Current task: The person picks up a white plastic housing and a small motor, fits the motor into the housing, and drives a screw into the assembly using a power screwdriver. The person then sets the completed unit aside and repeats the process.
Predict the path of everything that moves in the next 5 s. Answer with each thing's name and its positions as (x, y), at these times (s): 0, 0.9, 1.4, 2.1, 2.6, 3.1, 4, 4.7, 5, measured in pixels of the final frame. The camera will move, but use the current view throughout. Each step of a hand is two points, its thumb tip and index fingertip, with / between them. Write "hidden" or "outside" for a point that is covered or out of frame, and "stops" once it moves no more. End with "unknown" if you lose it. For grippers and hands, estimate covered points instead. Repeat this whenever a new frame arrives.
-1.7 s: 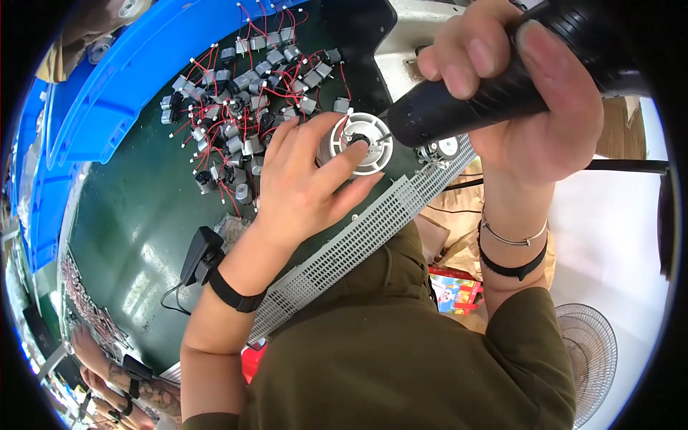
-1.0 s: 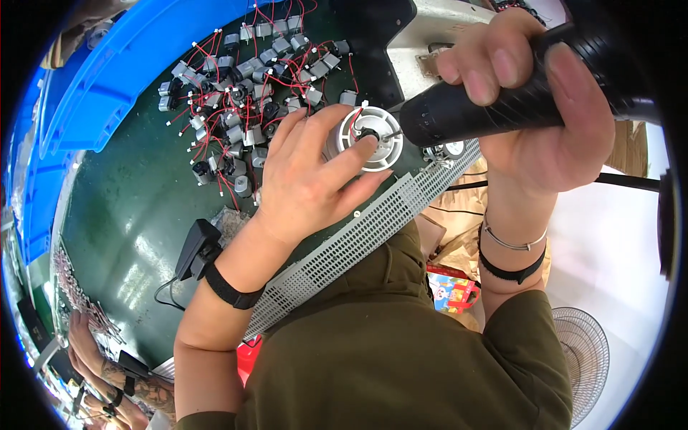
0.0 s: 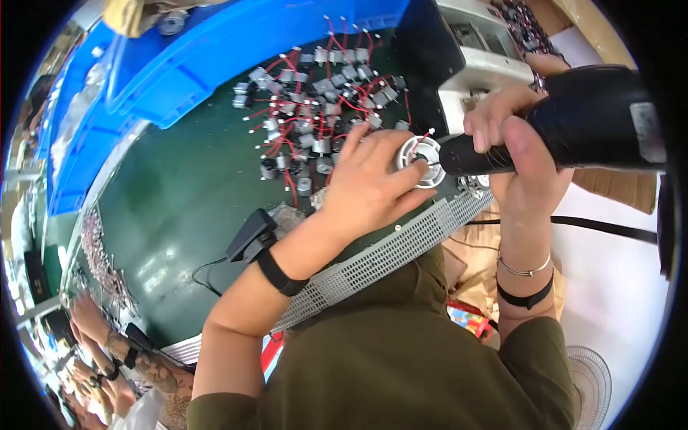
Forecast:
black power screwdriver: (559, 127) (529, 36) outside outside outside outside outside (584, 112) (579, 113)
white round housing with motor: (421, 162) (134, 210) (134, 210) (134, 210) (134, 210) (134, 210) hidden hidden hidden
white round plastic housing: hidden hidden hidden outside (411, 162) (411, 165) (423, 165) (406, 164) (405, 164)
small grey motor with red wire: hidden hidden (356, 168) (395, 167) (468, 141) (433, 155) (422, 164) (406, 163) (405, 163)
left hand: (423, 195)/(419, 173) (327, 146)/(303, 142) (346, 151)/(335, 154) outside (408, 193)/(413, 143) (408, 200)/(418, 127) (411, 191)/(422, 162) (397, 192)/(411, 163) (397, 194)/(408, 164)
right hand: (512, 118)/(515, 50) (500, 35)/(517, 27) (368, 176)/(362, 143) (404, 175)/(400, 153) (467, 157)/(475, 126) (438, 173)/(439, 145) unknown

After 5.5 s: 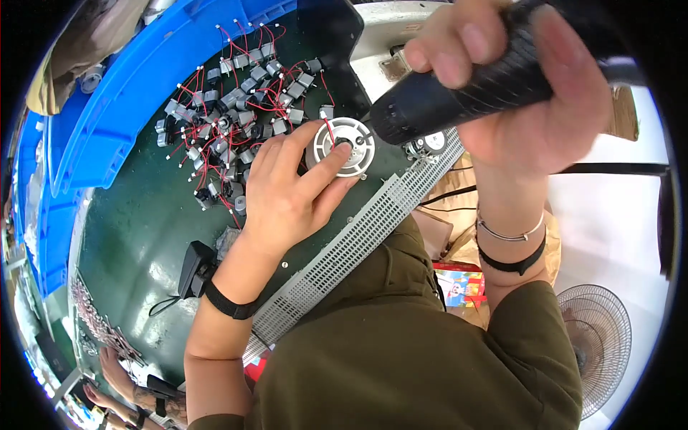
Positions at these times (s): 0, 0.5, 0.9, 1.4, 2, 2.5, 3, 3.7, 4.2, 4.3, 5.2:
black power screwdriver: (500, 73) (486, 71) (485, 78) (493, 90) (480, 79) (459, 79) (458, 66) (454, 3) outside stops
white round plastic housing: (344, 147) (342, 149) (343, 149) (345, 145) (344, 148) (347, 147) (347, 149) (158, 268) (87, 334) (87, 334) hidden
small grey motor with red wire: hidden hidden hidden hidden hidden hidden hidden hidden (190, 197) (215, 195) (337, 178)
left hand: (346, 180)/(344, 151) (350, 179)/(346, 152) (354, 180)/(346, 148) (358, 162)/(358, 148) (350, 177)/(347, 148) (353, 179)/(349, 150) (355, 181)/(350, 153) (115, 246)/(98, 245) (192, 195)/(211, 207) (199, 197)/(227, 210) (141, 77)/(147, 45)

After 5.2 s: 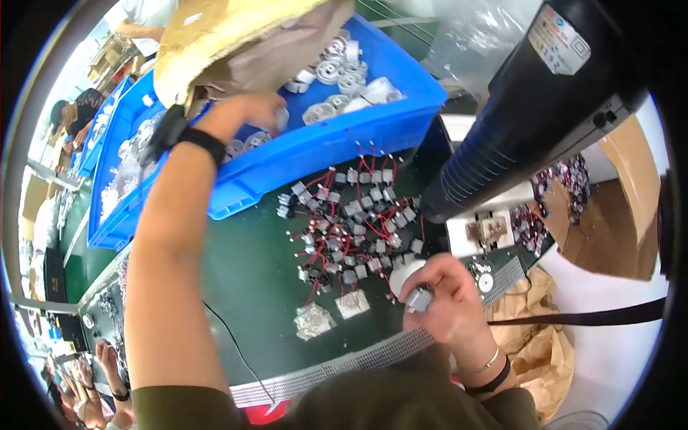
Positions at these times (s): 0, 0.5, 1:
white round plastic housing: (277, 116) (424, 267) (422, 276)
small grey motor with red wire: (419, 300) (488, 248) (448, 266)
left hand: (277, 131)/(287, 102) (427, 300)/(432, 245) (418, 304)/(425, 243)
right hand: (432, 307)/(422, 256) (488, 259)/(496, 232) (450, 280)/(456, 252)

